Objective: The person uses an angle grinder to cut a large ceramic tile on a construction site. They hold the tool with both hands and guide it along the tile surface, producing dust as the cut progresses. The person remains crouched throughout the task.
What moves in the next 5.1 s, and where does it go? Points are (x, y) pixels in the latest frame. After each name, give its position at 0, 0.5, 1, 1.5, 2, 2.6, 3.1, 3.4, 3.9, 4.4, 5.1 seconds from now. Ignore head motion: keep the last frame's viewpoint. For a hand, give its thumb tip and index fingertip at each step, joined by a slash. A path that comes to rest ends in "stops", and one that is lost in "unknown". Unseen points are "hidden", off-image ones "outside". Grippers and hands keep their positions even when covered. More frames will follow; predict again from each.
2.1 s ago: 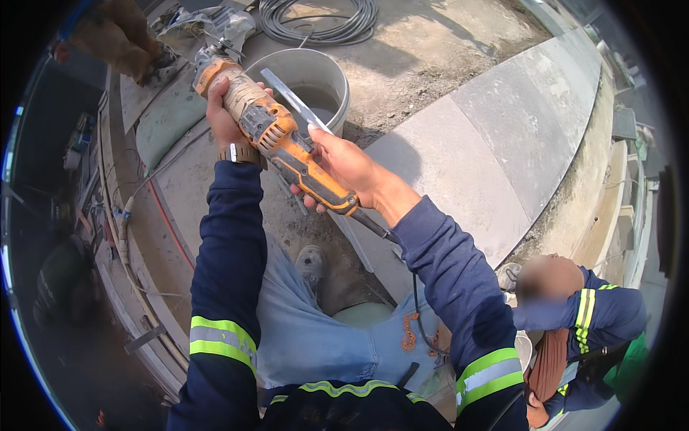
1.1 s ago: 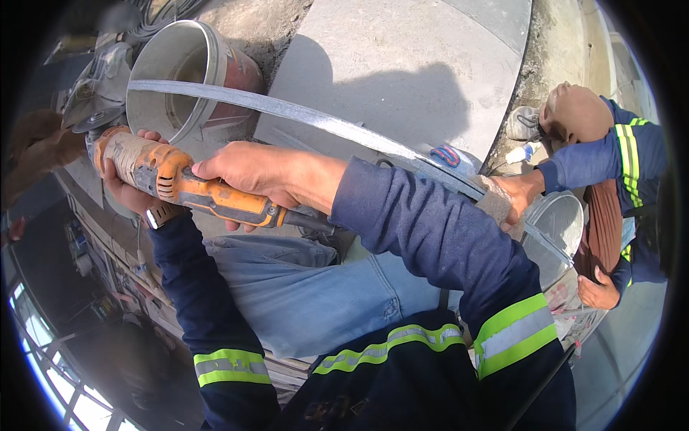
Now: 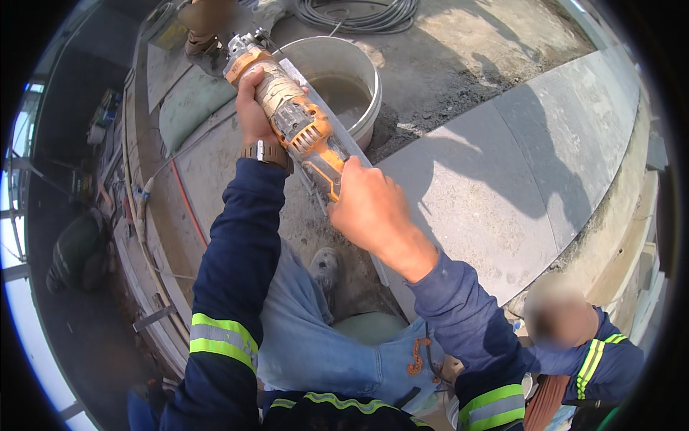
orange angle grinder: (301, 127) (294, 127) (294, 137) (288, 148) (291, 126) (296, 124) (292, 127) stops
left hand: (259, 70)/(282, 71) (252, 73)/(283, 74) (241, 75)/(286, 69) (240, 84)/(275, 74) (252, 78)/(273, 74) (265, 74)/(281, 74) (259, 78)/(279, 79) (259, 79)/(279, 80) (263, 79)/(284, 82) stops
right hand: (348, 199)/(353, 182) (308, 172)/(325, 186) (336, 160)/(316, 185) (321, 178)/(317, 194) (329, 203)/(344, 182) (337, 193)/(345, 177) (329, 197)/(337, 180) stops

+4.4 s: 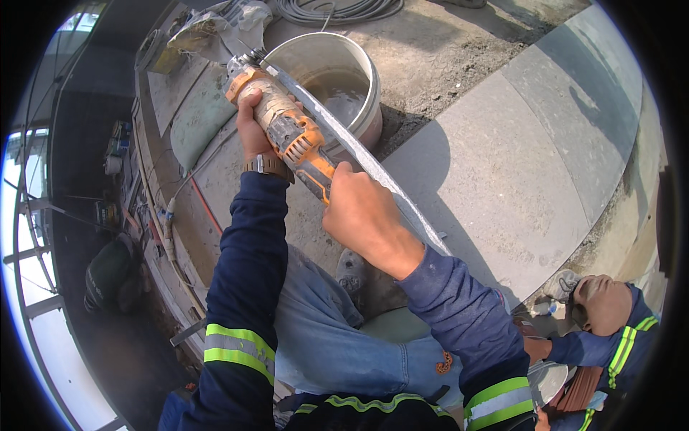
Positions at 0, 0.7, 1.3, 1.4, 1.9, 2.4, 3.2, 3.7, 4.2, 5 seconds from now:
orange angle grinder: (295, 137) (293, 136) (294, 136) (293, 136) (291, 135) (290, 130) (287, 125) (289, 128) (291, 128) (296, 135)
right hand: (338, 205)/(347, 188) (338, 205)/(346, 186) (340, 203)/(345, 186) (339, 204)/(345, 187) (337, 202)/(344, 186) (334, 197)/(340, 183) (328, 195)/(336, 175) (328, 196)/(337, 177) (333, 198)/(342, 181) (342, 207)/(349, 189)

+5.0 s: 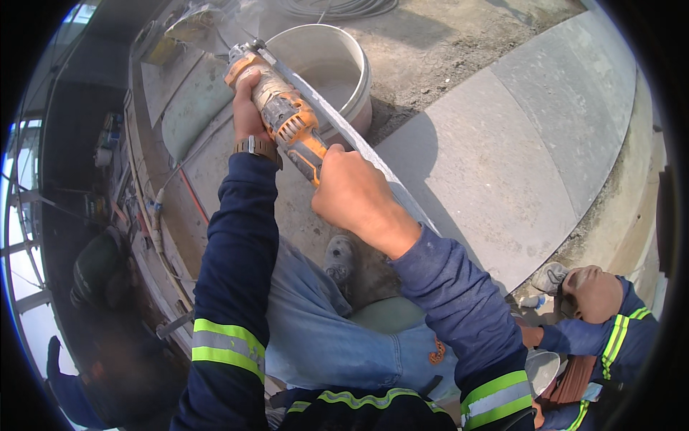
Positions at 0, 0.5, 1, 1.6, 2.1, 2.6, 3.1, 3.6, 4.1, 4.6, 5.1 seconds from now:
right hand: (331, 188)/(339, 171) (332, 186)/(339, 170) (332, 183)/(338, 168) (327, 179)/(335, 165) (324, 180)/(333, 162) (320, 180)/(330, 160) (326, 179)/(332, 166) (331, 186)/(337, 170) (331, 184)/(336, 168) (325, 185)/(330, 171) (322, 182)/(330, 165)

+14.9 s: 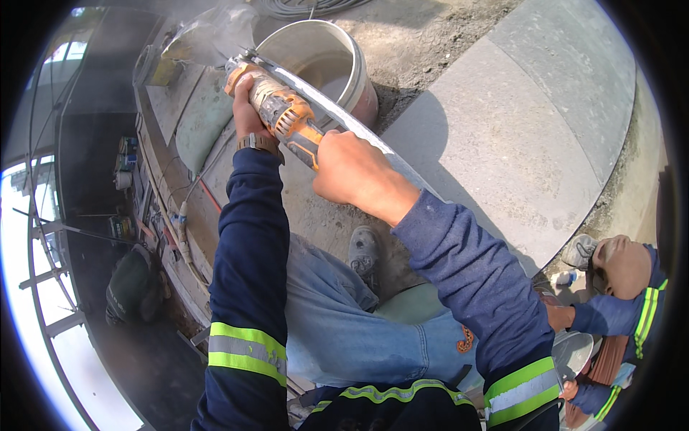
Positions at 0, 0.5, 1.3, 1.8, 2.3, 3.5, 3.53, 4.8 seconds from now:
right hand: (332, 174)/(335, 159) (330, 173)/(334, 160) (330, 173)/(333, 160) (325, 176)/(326, 168) (330, 178)/(333, 168) (328, 176)/(333, 163) (328, 176)/(333, 163) (336, 187)/(339, 175)

